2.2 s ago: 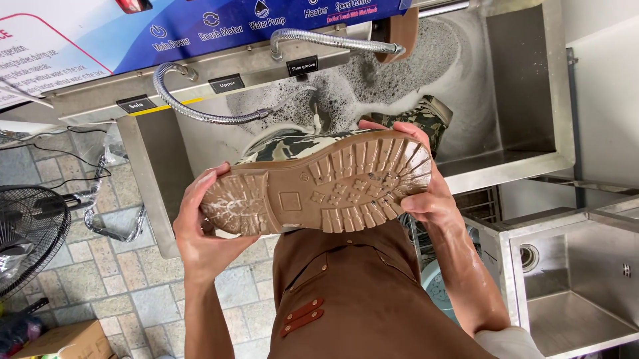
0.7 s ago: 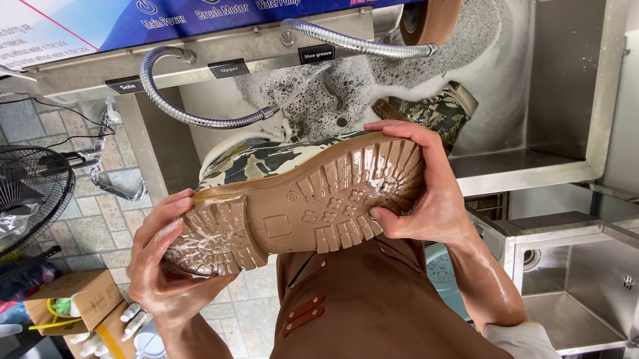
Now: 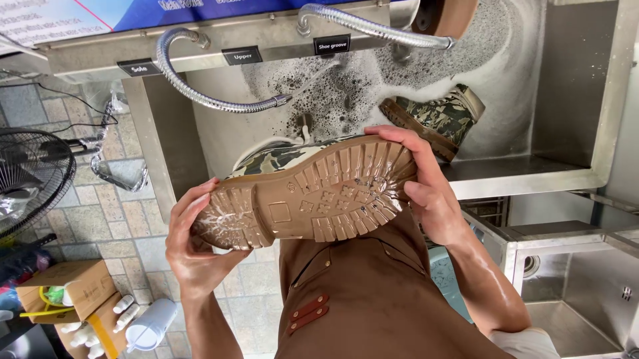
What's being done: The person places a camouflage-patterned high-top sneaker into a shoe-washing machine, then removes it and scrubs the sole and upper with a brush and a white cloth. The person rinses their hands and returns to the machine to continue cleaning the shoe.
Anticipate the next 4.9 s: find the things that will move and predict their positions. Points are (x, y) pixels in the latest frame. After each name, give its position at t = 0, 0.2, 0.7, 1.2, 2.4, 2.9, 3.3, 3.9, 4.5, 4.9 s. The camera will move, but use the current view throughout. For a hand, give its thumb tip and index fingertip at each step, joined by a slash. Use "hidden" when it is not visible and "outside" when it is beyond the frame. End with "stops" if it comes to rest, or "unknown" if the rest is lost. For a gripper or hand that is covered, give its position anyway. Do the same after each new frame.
camouflage high-top boot with brown sole: (303, 191) (302, 193) (307, 194) (323, 192) (340, 188) (349, 150) (361, 111) (360, 107) (361, 102) (370, 102)
left hand: (261, 239)/(211, 196) (263, 241)/(212, 197) (267, 240)/(217, 196) (279, 243)/(230, 201) (284, 250)/(236, 199) (309, 179)/(281, 132) (325, 117)/(307, 87) (313, 104)/(311, 101) (317, 96)/(312, 89) (321, 100)/(313, 87)
right hand: (407, 194)/(380, 136) (406, 194)/(378, 137) (403, 200)/(380, 138) (427, 185)/(412, 128) (453, 176)/(448, 126) (420, 169)/(410, 117) (417, 117)/(415, 93) (398, 88)/(399, 68) (405, 88)/(403, 70) (410, 91)/(411, 72)

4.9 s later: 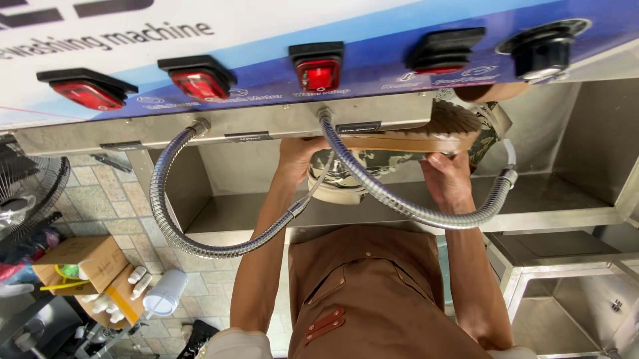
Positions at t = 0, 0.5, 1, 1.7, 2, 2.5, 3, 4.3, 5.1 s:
camouflage high-top boot with brown sole: (387, 153) (387, 151) (402, 157) (329, 159) (304, 148) (301, 156) (309, 185) (253, 199) (317, 143)
left hand: (332, 142)/(323, 122) (320, 143)/(310, 118) (333, 150)/(318, 121) (303, 167)/(295, 136) (306, 143)/(283, 134) (283, 123)/(276, 125) (310, 197)/(268, 180) (278, 198)/(242, 199) (332, 148)/(295, 154)
right hand: (436, 156)/(438, 122) (429, 147)/(432, 118) (440, 184)/(462, 137) (320, 186)/(351, 153) (301, 184)/(301, 174) (358, 179)/(361, 166) (424, 174)/(432, 160) (415, 129)/(416, 125) (361, 156)/(362, 138)

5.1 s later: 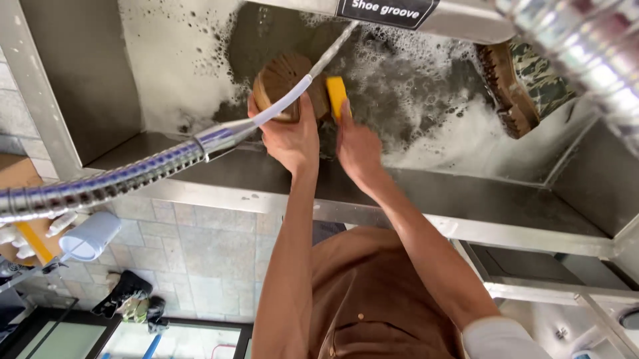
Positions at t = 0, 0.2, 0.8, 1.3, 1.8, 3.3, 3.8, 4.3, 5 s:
camouflage high-top boot with brown sole: (288, 88) (289, 94) (289, 99) (294, 109) (296, 122) (321, 144) (266, 267) (176, 262) (354, 237)
yellow scrub brush: (336, 97) (339, 117) (338, 114) (345, 108) (341, 102) (401, 167) (401, 167) (401, 167) hidden
left hand: (307, 100)/(255, 96) (306, 101)/(253, 100) (310, 111)/(257, 111) (309, 126)/(266, 126) (315, 123)/(264, 123) (324, 150)/(275, 130) (241, 294)/(166, 268) (215, 266)/(137, 267) (355, 255)/(313, 218)
right hand: (341, 124)/(348, 101) (342, 149)/(350, 121) (342, 146)/(350, 118) (352, 118)/(359, 102) (343, 129)/(350, 100) (591, 160)/(592, 153) unknown

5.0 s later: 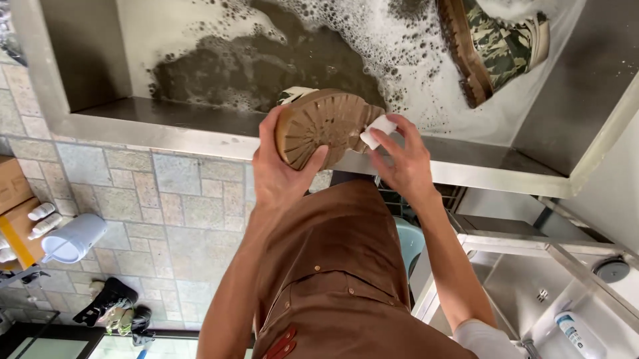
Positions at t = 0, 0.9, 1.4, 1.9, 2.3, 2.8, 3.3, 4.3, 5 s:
small white sponge cloth: (377, 132) (358, 150) (359, 143) (371, 121) (361, 144) (361, 143) (358, 143) (359, 139) (366, 124)
left hand: (324, 146)/(283, 104) (325, 159)/(287, 112) (326, 162)/(290, 114) (327, 162)/(291, 116) (328, 158)/(292, 111) (329, 161)/(296, 113) (328, 161)/(293, 113) stops
right hand: (372, 150)/(372, 130) (361, 165)/(359, 150) (366, 153)/(365, 147) (373, 135)/(376, 128) (368, 148)/(366, 145) (368, 148)/(368, 141) (366, 148)/(367, 142) (361, 149)/(362, 138) (365, 134)/(368, 123)

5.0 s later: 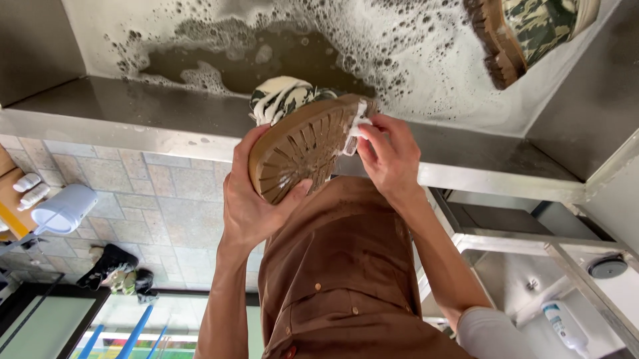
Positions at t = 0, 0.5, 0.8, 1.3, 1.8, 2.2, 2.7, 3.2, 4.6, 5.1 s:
camouflage high-top boot with brown sole: (305, 138) (308, 134) (304, 138) (308, 137) (306, 133) (308, 137) (309, 137) (309, 135) (309, 138) (295, 127)
small white sponge cloth: (359, 125) (352, 141) (358, 119) (349, 146) (352, 138) (349, 145) (347, 148) (358, 112) (398, 149) (402, 140)
left hand: (307, 183)/(265, 126) (311, 182)/(270, 123) (306, 180)/(264, 122) (308, 180)/(266, 121) (305, 181)/(264, 123) (307, 182)/(266, 124) (308, 181)/(268, 125) (311, 182)/(271, 124) (295, 188)/(250, 133) (278, 210)/(253, 171)
right hand: (358, 136)/(361, 126) (362, 131)/(357, 123) (366, 128)/(362, 118) (360, 146)/(356, 134) (367, 138)/(357, 130) (362, 143)/(353, 139) (357, 147)/(350, 143) (361, 132)/(353, 124) (398, 158)/(404, 150) (402, 147)/(414, 132)

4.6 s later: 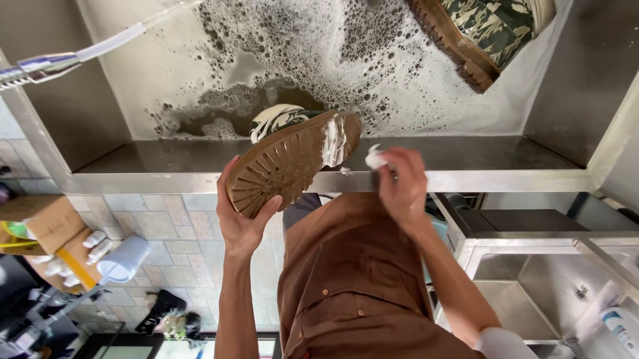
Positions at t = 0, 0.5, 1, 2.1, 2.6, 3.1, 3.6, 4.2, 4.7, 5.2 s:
camouflage high-top boot with brown sole: (290, 158) (282, 151) (280, 158) (287, 154) (298, 152) (301, 150) (293, 149) (281, 153) (279, 151) (268, 167)
small white sponge cloth: (375, 158) (372, 147) (324, 182) (303, 227) (328, 221) (294, 246) (282, 245) (292, 226) (326, 134) (342, 144)
left hand: (283, 200)/(241, 160) (277, 224)/(250, 192) (289, 233)/(263, 201) (299, 230)/(289, 202) (301, 234)/(301, 201) (315, 229)/(304, 204) (307, 229)/(293, 203) (283, 233)/(270, 199) (262, 229)/(257, 202) (252, 254)/(236, 222)
right hand: (378, 166)/(379, 157) (374, 154)/(381, 139) (328, 188)/(323, 176) (320, 221)/(309, 224) (335, 221)/(325, 226) (311, 241)/(300, 242) (302, 242)/(294, 245) (307, 224)/(297, 223) (334, 136)/(329, 131) (339, 144)/(344, 141)

